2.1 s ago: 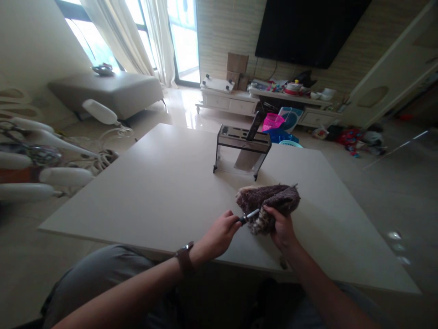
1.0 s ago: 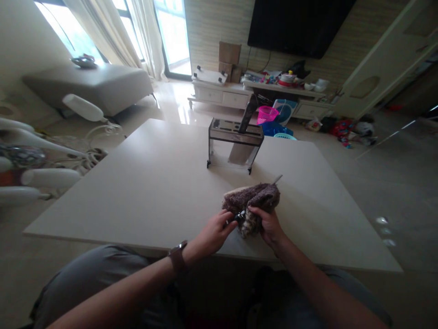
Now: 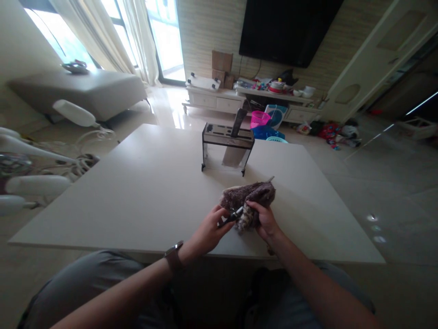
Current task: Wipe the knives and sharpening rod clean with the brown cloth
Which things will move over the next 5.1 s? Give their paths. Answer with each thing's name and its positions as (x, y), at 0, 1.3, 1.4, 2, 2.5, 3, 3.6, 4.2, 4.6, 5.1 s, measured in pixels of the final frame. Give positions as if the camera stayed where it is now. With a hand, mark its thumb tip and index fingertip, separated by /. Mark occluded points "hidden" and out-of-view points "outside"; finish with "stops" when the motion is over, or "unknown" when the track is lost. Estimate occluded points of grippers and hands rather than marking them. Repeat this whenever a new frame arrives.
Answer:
sharpening rod with black handle: (239, 212) (238, 211) (241, 208) (243, 209) (244, 206) (246, 207) (235, 216) (239, 210) (234, 217) (250, 207)
fluffy brown cloth: (248, 200) (248, 201) (254, 198) (257, 198) (258, 194) (265, 194) (244, 203) (250, 200) (243, 205) (285, 187)
right hand: (247, 202)/(249, 198) (246, 201)/(248, 197) (252, 198)/(255, 194) (255, 199)/(258, 195) (257, 195)/(262, 191) (261, 195)/(264, 192) (241, 207)/(244, 202) (246, 203)/(249, 198) (238, 209)/(243, 203) (278, 188)/(283, 184)

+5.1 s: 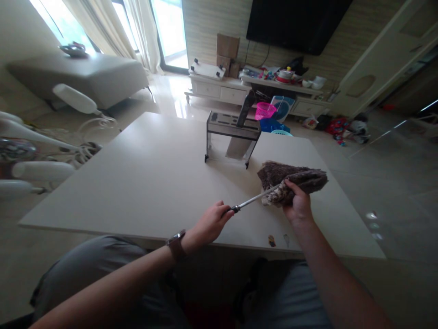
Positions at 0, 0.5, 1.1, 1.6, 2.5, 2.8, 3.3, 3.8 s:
sharpening rod with black handle: (253, 199) (238, 205) (254, 197) (227, 172) (209, 164) (202, 163) (237, 171) (259, 192)
fluffy brown cloth: (291, 180) (249, 197) (282, 182) (272, 183) (242, 193) (238, 194) (243, 249) (238, 262)
left hand: (234, 211)/(232, 218) (232, 207)/(227, 218) (235, 208)/(234, 221) (234, 201)/(226, 207) (231, 206)/(227, 193) (230, 201)/(223, 185) (233, 233)/(238, 213) (229, 269)/(251, 236)
right hand: (284, 181)/(289, 177) (245, 201)/(249, 195) (276, 182)/(283, 180) (272, 187)/(275, 184) (248, 199)/(244, 196) (253, 200)/(251, 193) (243, 206)/(240, 200) (237, 217)/(229, 216)

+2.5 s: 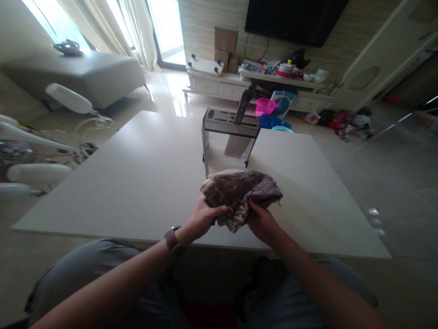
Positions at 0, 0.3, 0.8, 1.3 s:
sharpening rod with black handle: (206, 164) (199, 163) (235, 171) (258, 193)
fluffy brown cloth: (241, 194) (236, 195) (242, 253) (236, 267)
left hand: (229, 208)/(226, 194) (228, 202)/(221, 185) (230, 237)/(236, 215) (227, 275)/(249, 240)
right hand: (247, 200)/(243, 196) (252, 201)/(250, 194) (241, 208)/(239, 201) (235, 219)/(227, 218)

